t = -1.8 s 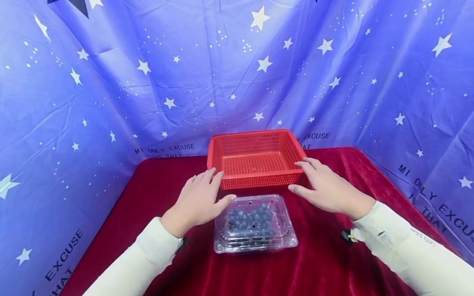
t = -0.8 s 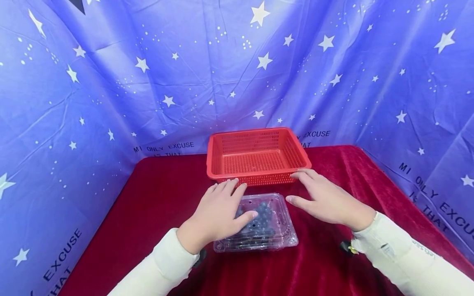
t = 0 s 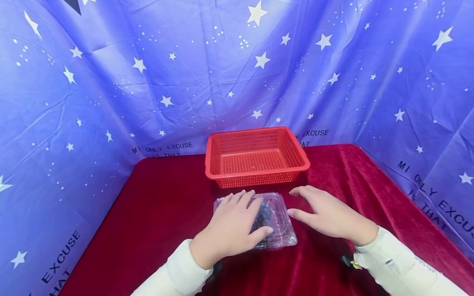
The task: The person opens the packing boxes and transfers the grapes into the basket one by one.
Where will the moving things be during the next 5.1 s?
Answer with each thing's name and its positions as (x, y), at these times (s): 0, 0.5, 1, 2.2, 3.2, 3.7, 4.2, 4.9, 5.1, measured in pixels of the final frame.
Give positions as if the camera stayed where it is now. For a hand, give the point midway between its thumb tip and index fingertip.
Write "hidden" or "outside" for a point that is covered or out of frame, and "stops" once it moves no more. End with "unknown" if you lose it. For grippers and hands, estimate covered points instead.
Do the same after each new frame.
left hand: (273, 215) (280, 223) (285, 234) (291, 246) stops
right hand: (295, 203) (297, 210) (300, 219) (305, 239) (305, 242) stops

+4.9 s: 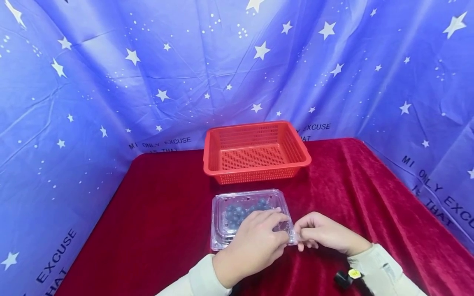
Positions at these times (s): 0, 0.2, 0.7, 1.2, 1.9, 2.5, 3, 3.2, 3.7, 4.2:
left hand: (291, 243) (290, 243) (284, 241) (272, 242) (257, 243) (241, 248) (225, 250) (223, 245) (224, 240) (224, 239)

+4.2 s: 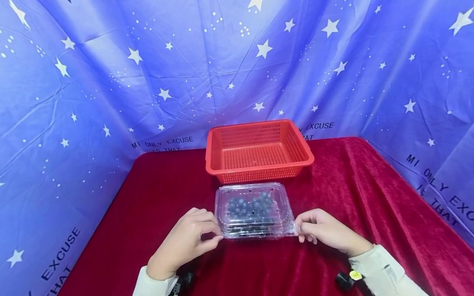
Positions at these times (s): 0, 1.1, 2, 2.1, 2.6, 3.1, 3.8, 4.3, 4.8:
left hand: (226, 238) (225, 235) (223, 228) (223, 228) (223, 222) (223, 212) (221, 190) (222, 177) (221, 173)
right hand: (307, 234) (307, 234) (308, 234) (307, 234) (307, 231) (305, 224) (290, 202) (279, 198) (279, 196)

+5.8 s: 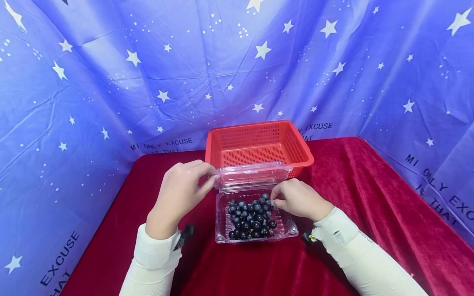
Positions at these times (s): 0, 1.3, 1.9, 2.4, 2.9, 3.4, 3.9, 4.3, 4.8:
bunch of dark grapes: (251, 208) (251, 207) (253, 206) (254, 206) (257, 205) (261, 204) (268, 202) (273, 200) (281, 195)
right hand: (278, 204) (276, 198) (276, 196) (277, 195) (279, 193) (282, 190) (286, 188) (291, 185) (298, 181)

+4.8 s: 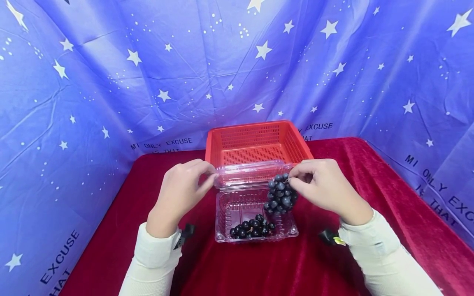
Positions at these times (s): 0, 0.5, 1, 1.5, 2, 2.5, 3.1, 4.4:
bunch of dark grapes: (281, 195) (288, 191) (292, 188) (292, 182) (292, 179) (303, 173) (312, 161) (304, 139)
right hand: (298, 181) (307, 175) (313, 172) (311, 164) (311, 160) (324, 153) (335, 142) (329, 126)

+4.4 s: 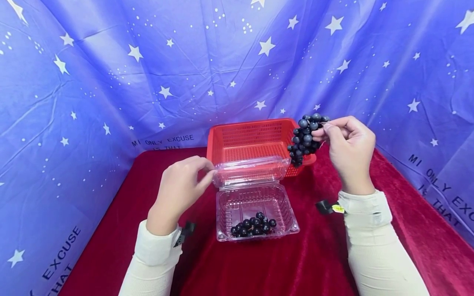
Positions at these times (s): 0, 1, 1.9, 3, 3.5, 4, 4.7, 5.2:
bunch of dark grapes: (307, 138) (293, 143) (291, 146) (282, 153) (283, 156) (284, 158) (280, 160) (280, 160)
right hand: (333, 125) (311, 134) (308, 140) (299, 150) (301, 153) stops

